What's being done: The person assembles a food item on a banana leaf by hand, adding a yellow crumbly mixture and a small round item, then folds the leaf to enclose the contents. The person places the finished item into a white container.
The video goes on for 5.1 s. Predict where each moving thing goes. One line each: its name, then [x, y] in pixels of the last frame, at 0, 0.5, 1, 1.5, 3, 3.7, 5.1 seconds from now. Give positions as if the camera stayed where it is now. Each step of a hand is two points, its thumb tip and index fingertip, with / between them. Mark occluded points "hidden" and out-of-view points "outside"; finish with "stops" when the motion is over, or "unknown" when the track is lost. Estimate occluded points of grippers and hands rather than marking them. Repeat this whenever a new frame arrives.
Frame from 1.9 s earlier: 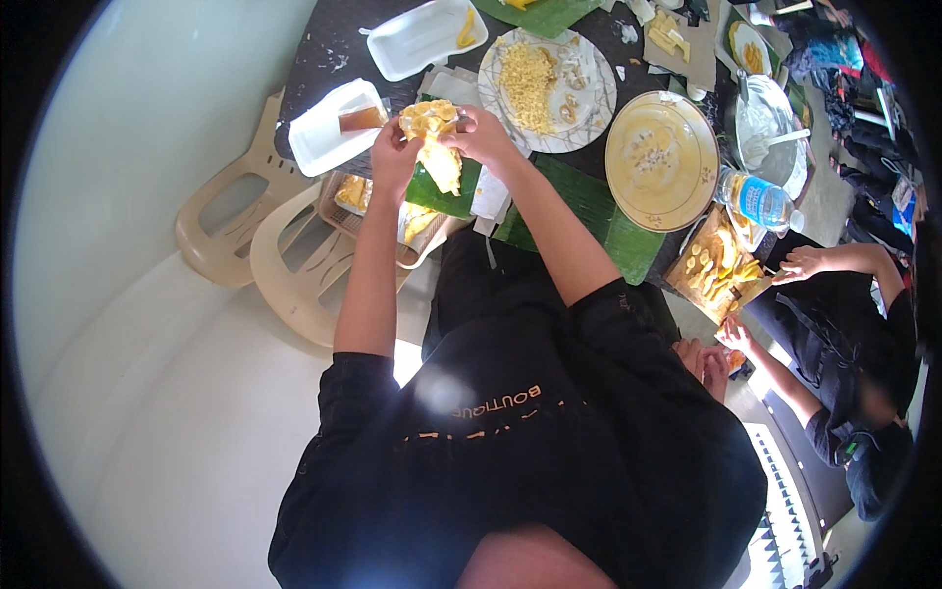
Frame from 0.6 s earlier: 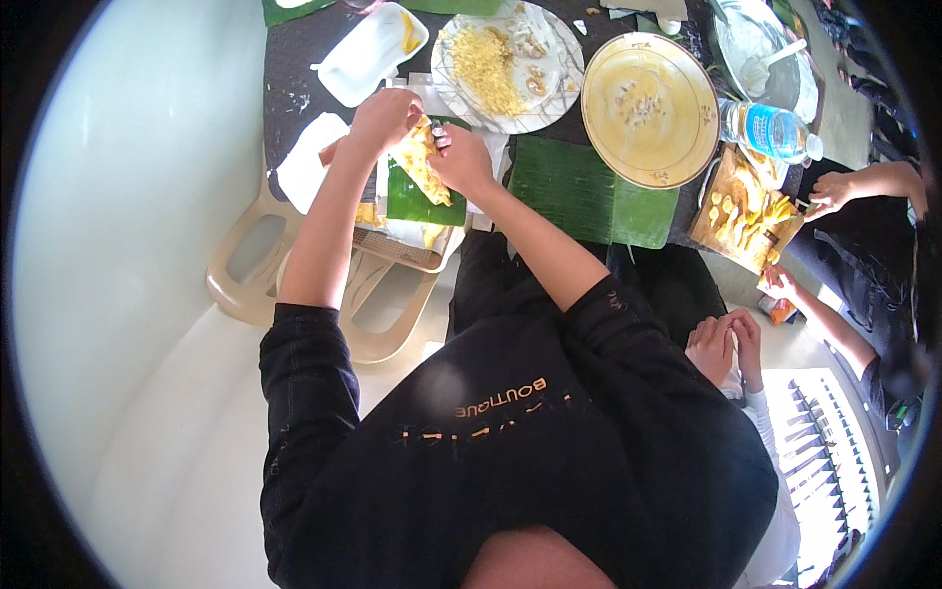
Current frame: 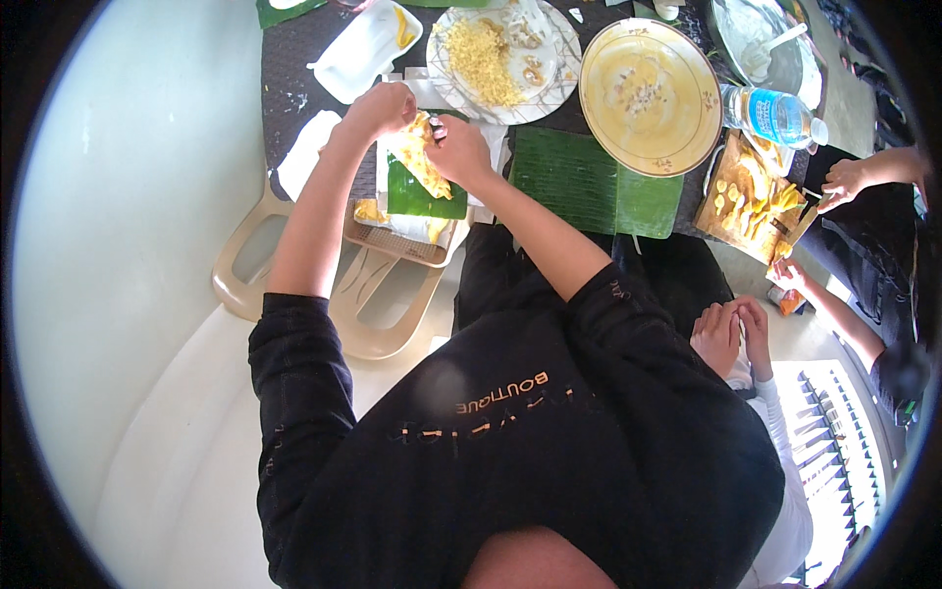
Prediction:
folded yellow crepe: [418, 155] [416, 154] [414, 154] [418, 155] [423, 144] [423, 144] [411, 128]
left hand: [405, 112]/[408, 112] [409, 111]/[410, 109] [410, 107]/[406, 107] [409, 117]/[407, 115] [404, 197]/[387, 193] [414, 185]/[409, 184] [437, 160]/[430, 158]
right hand: [430, 146]/[437, 125] [430, 145]/[435, 123] [428, 145]/[436, 122] [429, 145]/[436, 123] [465, 119]/[464, 106] [447, 137]/[459, 127] [446, 155]/[442, 143]

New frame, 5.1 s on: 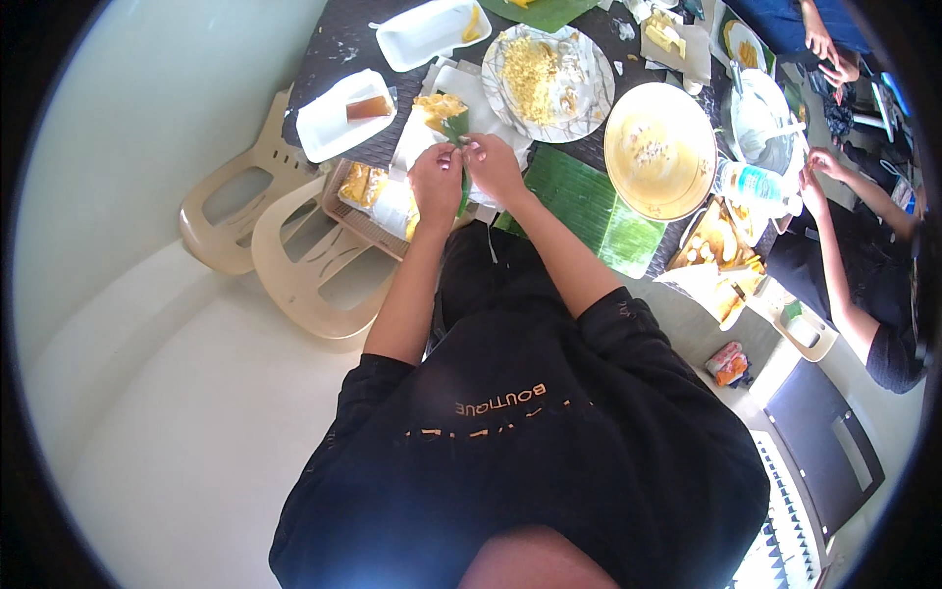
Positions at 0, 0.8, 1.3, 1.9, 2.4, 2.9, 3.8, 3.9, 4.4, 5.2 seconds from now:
folded yellow crepe: [442, 116] [437, 112] [432, 116] [441, 134] [442, 137] [444, 137] [443, 134] [442, 133] [439, 145] [448, 152]
small green banana leaf piece: [461, 155] [477, 144] [485, 156] [455, 171] stops
left hand: [458, 152]/[451, 149] [459, 170]/[454, 145] [440, 161]/[443, 140] [406, 168]/[385, 155] [428, 135]/[413, 130] [429, 134]/[425, 128] [432, 132]/[431, 118] [431, 134]/[428, 119] [424, 149]/[420, 134] [436, 151]/[428, 139]
right hand: [466, 151]/[464, 139] [464, 152]/[462, 143] [463, 153]/[466, 150] [474, 136]/[492, 126] [457, 134]/[468, 122] [450, 133]/[459, 131] [448, 133]/[466, 121] [447, 134]/[464, 121] [443, 150]/[461, 136] [456, 153]/[469, 137]

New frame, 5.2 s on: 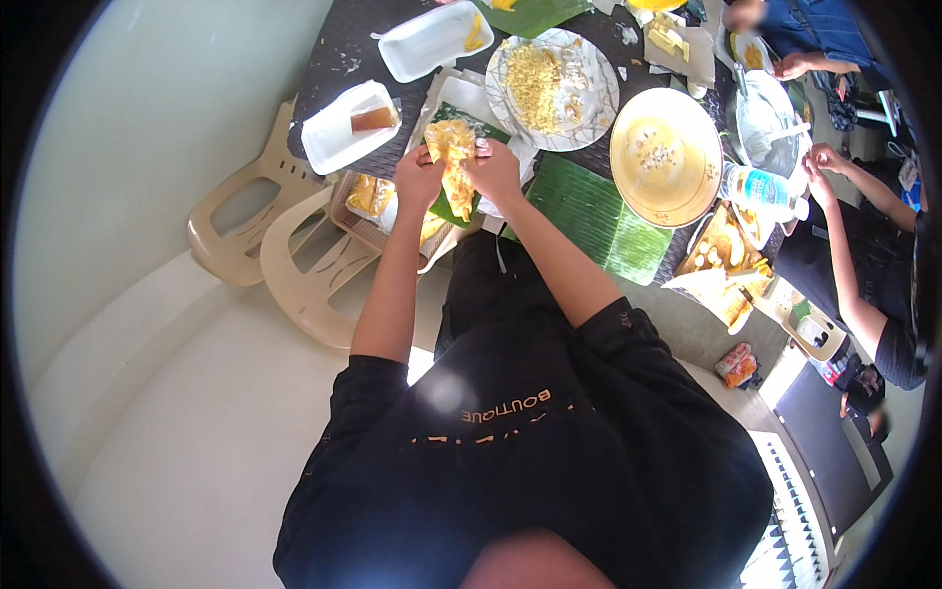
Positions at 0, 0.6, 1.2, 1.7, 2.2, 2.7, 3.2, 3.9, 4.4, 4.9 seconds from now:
small green banana leaf piece: [461, 174] [452, 173] [478, 177] [494, 178] [481, 182] [468, 178] [441, 190] [450, 189] [464, 195] [471, 197]
left hand: [442, 161]/[434, 149] [409, 196]/[393, 190] [439, 181]/[435, 178] [452, 176]/[447, 171] [438, 173]/[428, 168] [401, 166]/[390, 156] [414, 171]/[409, 164] [410, 159]/[406, 152] [430, 187]/[432, 168] [454, 216]/[469, 185]
right hand: [462, 163]/[475, 146] [487, 156]/[510, 141] [489, 153]/[500, 146] [490, 157]/[500, 150] [446, 174]/[457, 163] [424, 185]/[435, 177] [451, 179]/[461, 181] [477, 161]/[484, 161] stops

